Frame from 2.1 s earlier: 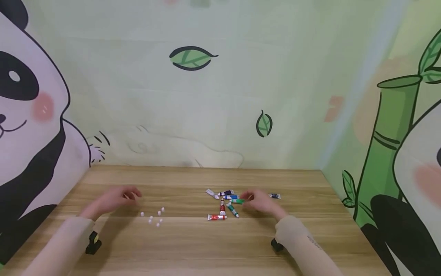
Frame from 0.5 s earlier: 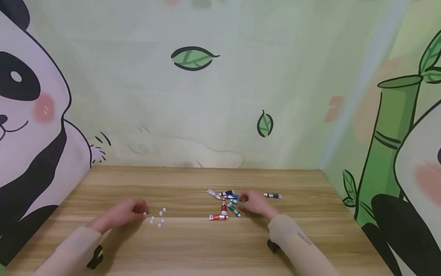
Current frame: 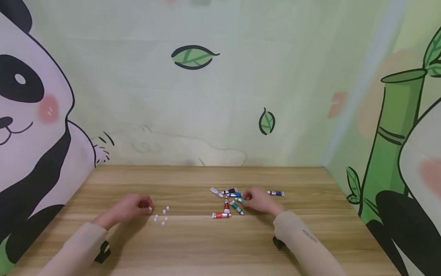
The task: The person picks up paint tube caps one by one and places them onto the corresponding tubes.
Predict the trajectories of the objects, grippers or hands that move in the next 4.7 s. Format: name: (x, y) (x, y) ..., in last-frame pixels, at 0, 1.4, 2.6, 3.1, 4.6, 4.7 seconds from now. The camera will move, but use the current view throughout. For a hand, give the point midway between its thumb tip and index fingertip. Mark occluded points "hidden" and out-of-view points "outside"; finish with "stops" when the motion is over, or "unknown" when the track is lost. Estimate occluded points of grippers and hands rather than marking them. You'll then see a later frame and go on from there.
light green paint tube: (240, 199) (234, 164) (218, 175) (218, 177) (211, 181) (211, 182)
small white tube cap: (150, 209) (187, 164) (203, 174) (204, 176) (195, 181) (194, 182)
left hand: (156, 204) (188, 164) (202, 172) (205, 175) (198, 178) (198, 179)
right hand: (238, 197) (230, 166) (215, 176) (214, 177) (217, 182) (219, 183)

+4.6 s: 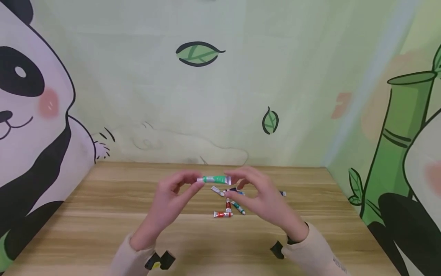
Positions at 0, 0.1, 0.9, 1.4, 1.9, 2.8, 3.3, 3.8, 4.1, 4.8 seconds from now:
light green paint tube: (216, 180) (216, 181) (221, 190) (222, 189) (221, 189) (224, 199) (219, 191) (221, 193) (224, 194) (236, 179)
small white tube cap: (200, 180) (199, 181) (206, 190) (206, 189) (205, 189) (209, 199) (203, 189) (207, 192) (210, 192) (223, 178)
left hand: (203, 177) (202, 178) (209, 188) (208, 187) (207, 186) (211, 194) (205, 186) (209, 189) (211, 189) (222, 174)
right hand: (222, 181) (224, 183) (229, 188) (226, 187) (227, 189) (230, 196) (225, 191) (228, 192) (231, 190) (241, 176)

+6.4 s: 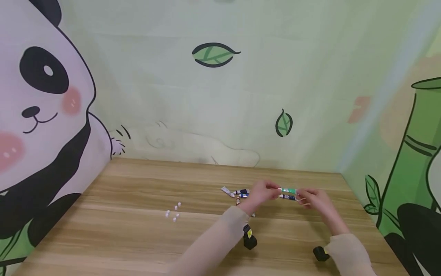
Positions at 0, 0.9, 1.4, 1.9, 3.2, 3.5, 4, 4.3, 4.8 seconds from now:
light green paint tube: (289, 191) (291, 204) stops
small white tube cap: (280, 189) (282, 201) stops
left hand: (273, 186) (274, 197) (276, 198) (277, 198) (208, 171) (190, 170) (187, 176) (184, 178) (176, 187)
right hand: (288, 187) (289, 202) (291, 202) (293, 202) (282, 185) (276, 186) (266, 189) (260, 191) (255, 194)

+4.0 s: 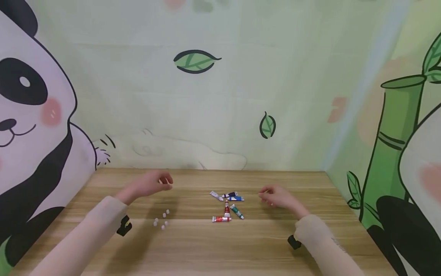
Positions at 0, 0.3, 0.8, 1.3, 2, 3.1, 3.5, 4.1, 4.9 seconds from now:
dark teal paint tube: (237, 212) (237, 212) (237, 212) (237, 212) (237, 212) (238, 213) (241, 216) (244, 222) (245, 208)
small white tube cap: (156, 220) (156, 220) (156, 220) (156, 220) (156, 220) (156, 220) (156, 219) (155, 218) (154, 209)
left hand: (174, 182) (171, 184) (164, 194) (162, 199) (164, 208) (162, 211) (161, 212) (160, 211) (158, 204)
right hand: (254, 190) (248, 193) (243, 196) (239, 197) (235, 198) (229, 203) (230, 206) (234, 211) (240, 196)

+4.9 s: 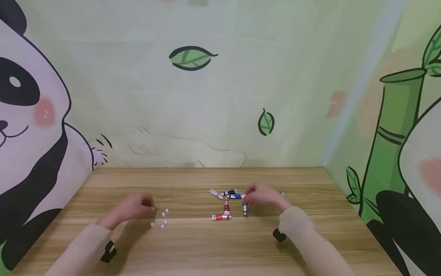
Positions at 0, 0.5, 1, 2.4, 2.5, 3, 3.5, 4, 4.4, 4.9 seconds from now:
dark teal paint tube: (245, 206) (250, 184) (249, 169) (222, 153) (221, 154) (219, 157) (220, 161) stops
small white tube cap: (153, 209) (144, 179) (150, 166) (202, 155) (205, 156) (207, 159) (209, 162) stops
left hand: (157, 204) (149, 176) (155, 164) (201, 155) (203, 156) (206, 159) (207, 161) stops
right hand: (239, 194) (246, 174) (248, 162) (226, 150) (225, 151) (224, 154) (225, 158) stops

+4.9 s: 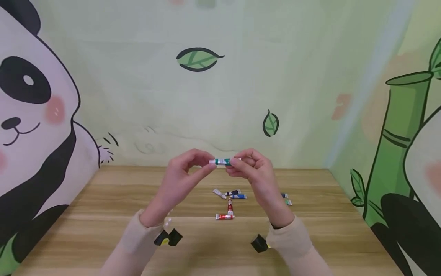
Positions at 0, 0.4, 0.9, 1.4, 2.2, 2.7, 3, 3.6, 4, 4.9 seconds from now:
dark teal paint tube: (225, 162) (225, 163) (226, 165) (224, 167) (225, 170) (235, 170) (248, 170) (272, 176) (278, 181) (286, 200)
small white tube cap: (212, 162) (214, 164) (212, 166) (211, 167) (216, 170) (226, 170) (239, 170) (261, 177) (269, 181) (277, 199)
left hand: (213, 162) (214, 162) (214, 165) (210, 166) (214, 171) (224, 170) (236, 171) (256, 175) (264, 178) (271, 195)
right hand: (230, 159) (231, 159) (230, 161) (228, 164) (230, 166) (239, 165) (251, 165) (273, 172) (279, 176) (286, 194)

